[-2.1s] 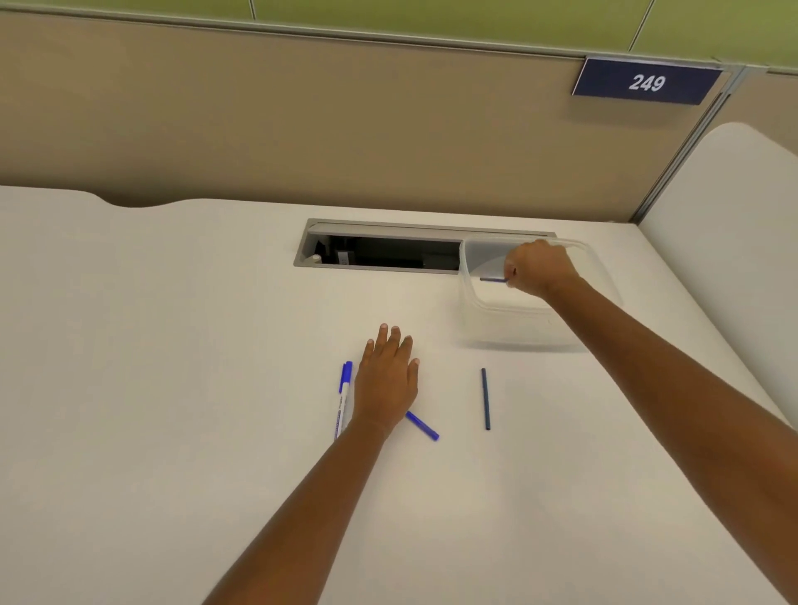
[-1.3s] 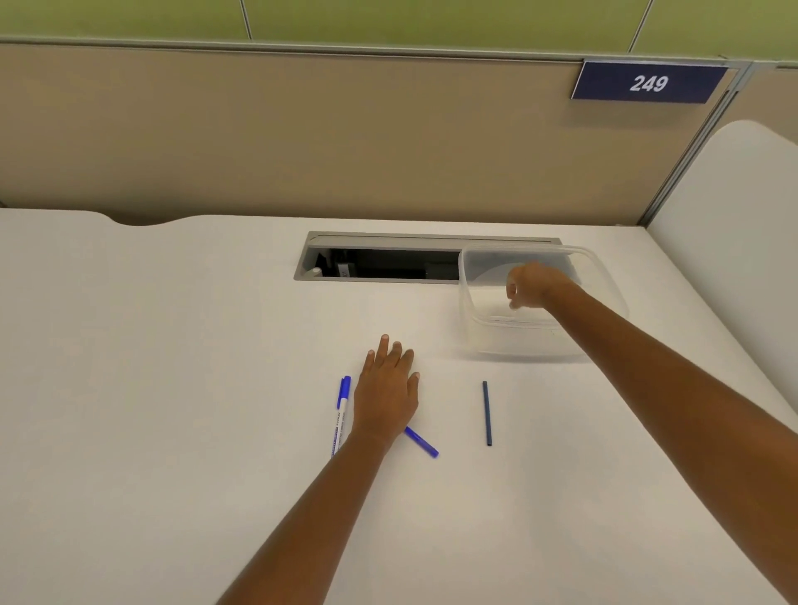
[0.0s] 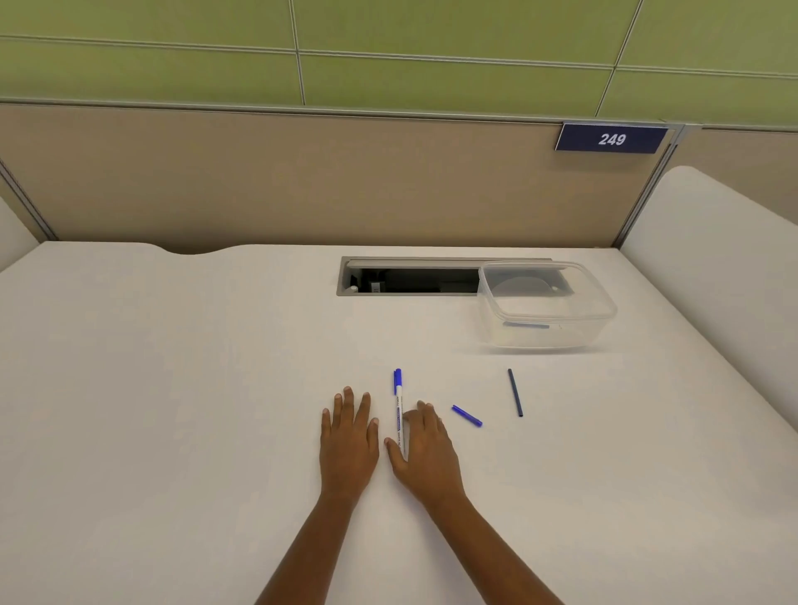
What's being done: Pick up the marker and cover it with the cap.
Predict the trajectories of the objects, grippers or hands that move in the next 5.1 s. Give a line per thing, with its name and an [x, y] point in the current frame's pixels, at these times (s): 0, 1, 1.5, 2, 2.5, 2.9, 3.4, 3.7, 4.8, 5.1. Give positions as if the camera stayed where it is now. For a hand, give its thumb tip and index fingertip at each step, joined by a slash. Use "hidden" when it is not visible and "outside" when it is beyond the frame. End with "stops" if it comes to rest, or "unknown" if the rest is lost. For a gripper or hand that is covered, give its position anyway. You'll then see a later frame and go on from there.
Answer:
white marker with blue cap: [399, 409] [386, 388] [385, 395] [389, 390] [396, 388] [400, 388] [389, 383] [384, 385] [382, 379] [380, 377]
dark blue ink refill: [515, 392] [515, 392] [516, 391] [486, 358] [473, 342] [464, 347] hidden hidden hidden hidden
short blue end cap: [466, 415] [466, 415] [466, 415] [466, 415] [466, 415] [466, 415] [466, 415] [466, 415] [456, 367] [457, 367]
left hand: [370, 415]/[361, 384] [409, 390]/[419, 392] [403, 388]/[411, 390] [406, 380]/[415, 382] [409, 374]/[422, 377] [412, 374]/[427, 377] [399, 367]/[412, 368] [394, 369]/[408, 371] [400, 367]/[411, 369] [401, 368]/[410, 369]
right hand: [386, 436]/[407, 407] [431, 397]/[430, 394] [523, 403]/[522, 393] [480, 373]/[472, 374] [456, 350]/[453, 348] [446, 358]/[440, 352] [470, 399]/[468, 390] [482, 420]/[482, 419] [472, 374]/[467, 367] [477, 370]/[468, 364]

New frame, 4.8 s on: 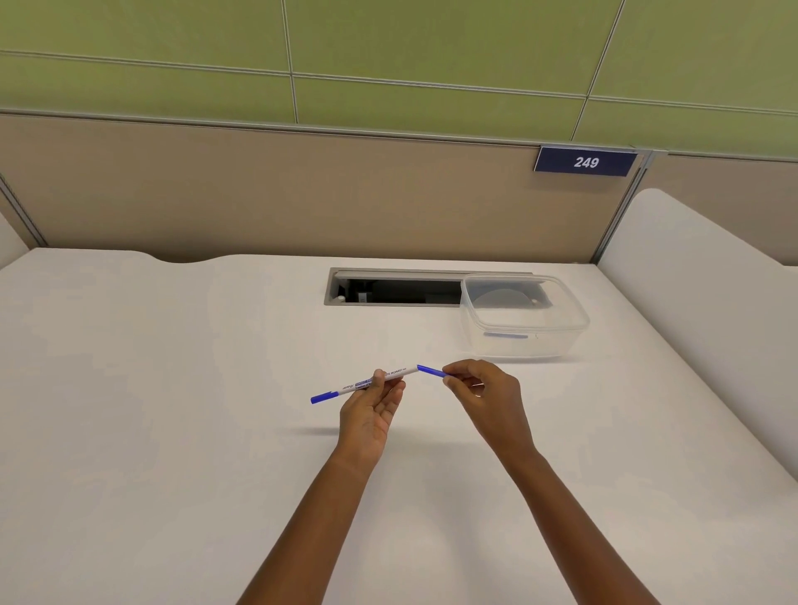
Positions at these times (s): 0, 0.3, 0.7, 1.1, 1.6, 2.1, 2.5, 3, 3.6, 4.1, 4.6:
white marker with blue cap: [364, 384] [362, 382] [363, 380] [365, 381] [366, 379] [367, 378] [366, 380] [368, 379] [370, 373] [369, 368] [370, 366]
left hand: [381, 372]/[391, 374] [381, 373]/[390, 374] [384, 372]/[391, 373] [385, 373]/[391, 373] [386, 371]/[392, 372] [387, 371]/[394, 372] [387, 372]/[394, 374] [388, 373]/[395, 371] [393, 366]/[398, 366] [390, 362]/[396, 361] [392, 360]/[398, 357]
right hand: [448, 379]/[443, 372] [453, 374]/[445, 368] [449, 365]/[442, 368] [447, 372]/[442, 376] [441, 377]/[441, 372] [441, 382]/[437, 376] [442, 383]/[436, 378] [443, 380]/[435, 378] [443, 375]/[437, 378] [439, 369]/[437, 377] [442, 360]/[437, 387]

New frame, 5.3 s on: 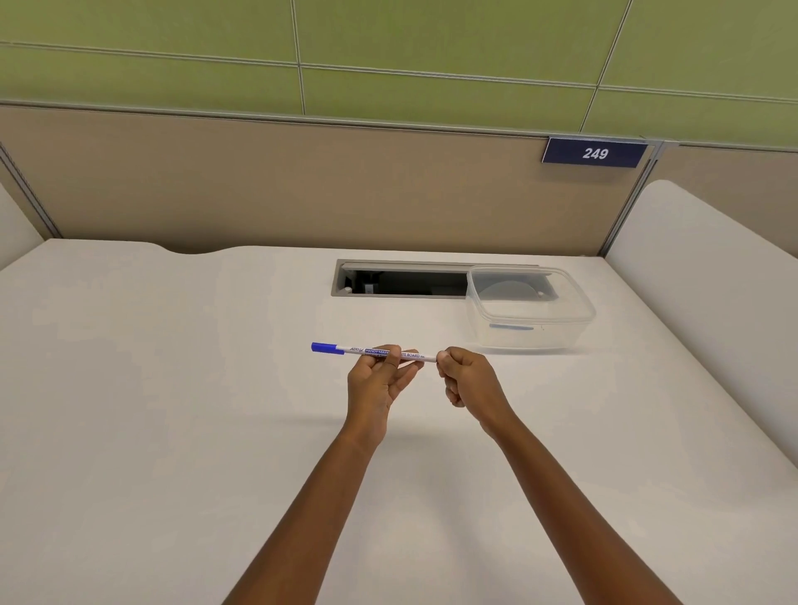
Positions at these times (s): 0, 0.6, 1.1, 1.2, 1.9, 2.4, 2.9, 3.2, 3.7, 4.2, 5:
left hand: [397, 347]/[402, 344] [409, 351]/[417, 348] [418, 354]/[426, 351] [418, 355]/[425, 352] [419, 362]/[427, 358] [411, 353]/[418, 349] [419, 354]/[426, 351] [424, 355]/[429, 353] [421, 353]/[426, 349] [428, 361]/[434, 360] [412, 361]/[420, 361]
right hand: [440, 353]/[447, 377] [429, 358]/[430, 357] [431, 353]/[436, 380] [433, 353]/[430, 382] [436, 364]/[435, 376] [432, 361]/[426, 359] [433, 358]/[436, 370] [433, 349]/[440, 377] [434, 361]/[433, 362] [436, 361]/[445, 376] [429, 365]/[430, 372]

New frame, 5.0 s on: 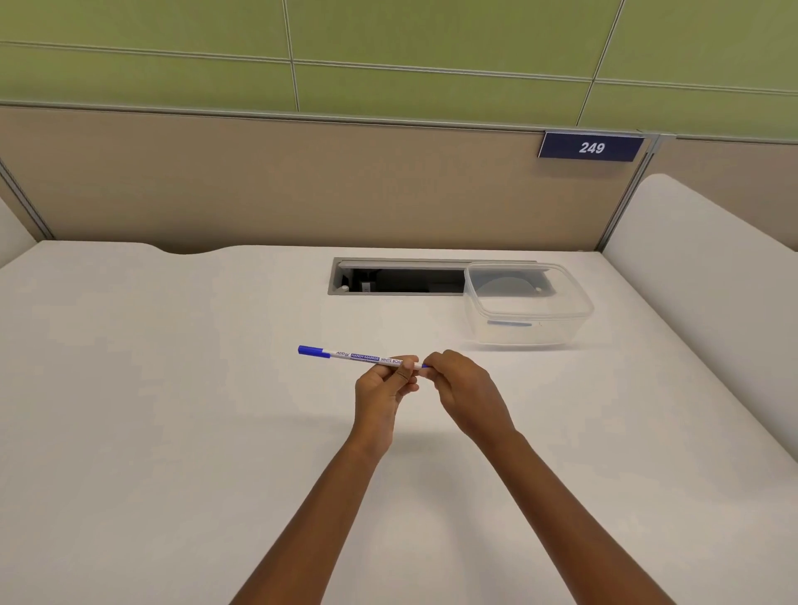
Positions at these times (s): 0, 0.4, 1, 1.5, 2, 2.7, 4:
white marker with blue cap: [360, 358] [358, 358] [354, 358] [360, 358] [357, 369] [364, 357] [405, 373]
short blue end cap: [426, 365] [425, 368] [423, 371] [422, 374] [422, 377] hidden [413, 426]
left hand: [410, 360]/[417, 360] [413, 366]/[420, 365] [409, 363]/[413, 361] [414, 376]/[420, 377] [409, 370]/[415, 370] [410, 368]/[421, 370] [367, 400]/[354, 377]
right hand: [427, 363]/[428, 370] [424, 370]/[428, 392] [423, 370]/[421, 373] [424, 382]/[425, 398] [432, 373]/[425, 376] [424, 373]/[419, 394] [407, 373]/[405, 378]

